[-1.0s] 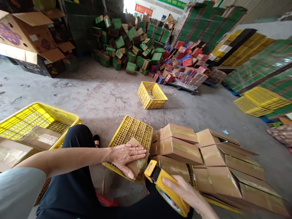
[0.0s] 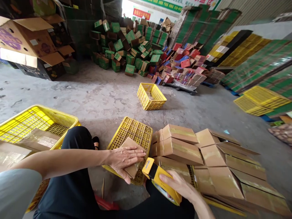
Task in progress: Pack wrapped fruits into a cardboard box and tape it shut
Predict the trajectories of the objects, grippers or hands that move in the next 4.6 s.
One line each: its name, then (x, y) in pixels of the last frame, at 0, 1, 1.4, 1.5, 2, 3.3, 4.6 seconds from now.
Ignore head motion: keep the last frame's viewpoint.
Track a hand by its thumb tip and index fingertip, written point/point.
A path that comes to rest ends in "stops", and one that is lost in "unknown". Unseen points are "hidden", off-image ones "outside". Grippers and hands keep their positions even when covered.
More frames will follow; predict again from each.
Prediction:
yellow tape dispenser: (162, 181) (146, 176) (144, 165) (142, 164) (127, 151) (130, 154) (135, 159)
small brown cardboard box: (132, 158) (121, 156) (131, 161) (129, 159) stops
left hand: (131, 184)/(146, 160) (118, 138)/(119, 142) (117, 139)/(124, 142) (117, 138)/(124, 141) (113, 148)/(117, 139) (117, 165)/(120, 142) (116, 171)/(123, 147)
right hand: (159, 174)/(162, 182) (143, 169)/(147, 175) (138, 160)/(145, 167) (136, 157)/(143, 165) (122, 145)/(126, 151) (125, 148)/(128, 155) (132, 153)/(137, 160)

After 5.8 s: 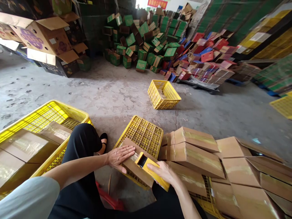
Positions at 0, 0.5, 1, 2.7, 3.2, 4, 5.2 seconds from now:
yellow tape dispenser: (152, 171) (152, 173) (157, 177) hidden (165, 184) (170, 189) (174, 194)
left hand: (125, 176)/(135, 152) (128, 177)/(138, 154) (127, 174)/(138, 153) (132, 186)/(145, 164) (134, 184)/(146, 164) (136, 187)/(149, 167) (141, 196)/(155, 175)
right hand: (149, 164)/(154, 173) (148, 164)/(153, 174) (154, 169)/(158, 178) unknown

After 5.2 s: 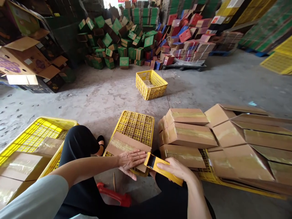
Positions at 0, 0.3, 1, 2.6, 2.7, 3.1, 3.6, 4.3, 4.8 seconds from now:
yellow tape dispenser: (163, 168) (164, 168) (170, 173) (157, 160) (157, 158) (132, 154) (132, 158) (130, 157) (131, 159)
small brown cardboard box: (129, 152) (129, 152) (129, 153) (129, 154) (133, 155) (120, 155) (112, 156) (115, 154) (114, 154)
left hand: (135, 180)/(146, 158) (136, 180)/(147, 158) (137, 180)/(147, 159) (110, 135)/(116, 144) (112, 138)/(119, 144) (107, 137)/(116, 135) (103, 167)/(116, 150) (104, 161)/(116, 149) (103, 166)/(118, 151)
right hand: (156, 163)/(164, 169) (157, 164)/(165, 169) (164, 166)/(169, 170) (152, 153)/(159, 158) (150, 150)/(158, 154) (125, 148)/(139, 155) (122, 149)/(136, 158) (120, 149)/(135, 158) (123, 149)/(134, 158)

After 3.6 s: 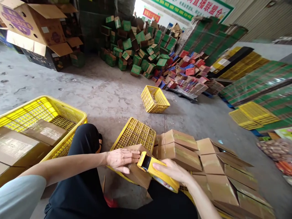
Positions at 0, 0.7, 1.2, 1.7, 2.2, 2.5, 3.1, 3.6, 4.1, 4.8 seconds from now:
yellow tape dispenser: (158, 172) (156, 171) (155, 173) (160, 176) (160, 177) (162, 178) (163, 181) (166, 183) (167, 186) (169, 190)
left hand: (128, 174)/(140, 160) (127, 167)/(134, 158) (128, 173)/(139, 161) (127, 171)/(138, 159) (129, 181)/(144, 164) (128, 179)/(141, 163) (134, 187)/(148, 168) (133, 184)/(145, 167) (137, 190)/(150, 172) (138, 190)/(150, 173)
right hand: (151, 163)/(158, 172) (150, 163)/(157, 172) (150, 163)/(154, 172) (154, 167)/(159, 175) (155, 168)/(160, 176) (157, 170)/(162, 178) (159, 172)/(163, 180) (162, 175)/(165, 183) (163, 176)/(166, 184) (167, 182)/(168, 188)

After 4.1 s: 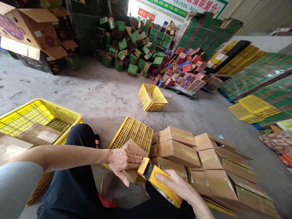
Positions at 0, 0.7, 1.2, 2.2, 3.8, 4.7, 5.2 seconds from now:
yellow tape dispenser: (160, 182) (163, 186) (167, 191) (154, 176) (134, 155) (136, 157) (139, 161)
left hand: (129, 188)/(144, 168) (130, 187)/(144, 170) (131, 188)/(144, 172) (119, 139)/(126, 146) (121, 144)/(124, 137) (120, 161)/(126, 144) (120, 162)/(127, 144)
right hand: (155, 172)/(159, 180) (160, 177)/(162, 184) (163, 182)/(167, 188) (151, 167)/(155, 173) (129, 148)/(134, 156) (132, 151)/(135, 159) (135, 154)/(139, 162)

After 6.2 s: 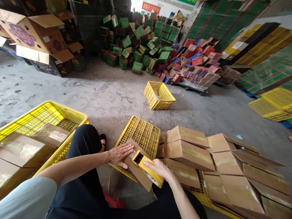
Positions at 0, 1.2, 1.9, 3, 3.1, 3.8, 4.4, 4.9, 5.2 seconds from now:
yellow tape dispenser: (148, 168) (145, 164) (144, 163) (152, 170) (152, 171) (151, 172) (155, 176) (155, 176) (158, 180)
small brown cardboard box: (138, 164) (133, 157) stops
left hand: (126, 169)/(134, 149) (123, 161)/(132, 145) (124, 163)/(131, 145) (126, 167)/(134, 148) (126, 167)/(134, 148) (129, 172)/(137, 152) (131, 178)/(140, 156) stops
right hand: (144, 160)/(149, 171) (143, 158)/(147, 167) (141, 155)/(145, 165) unknown

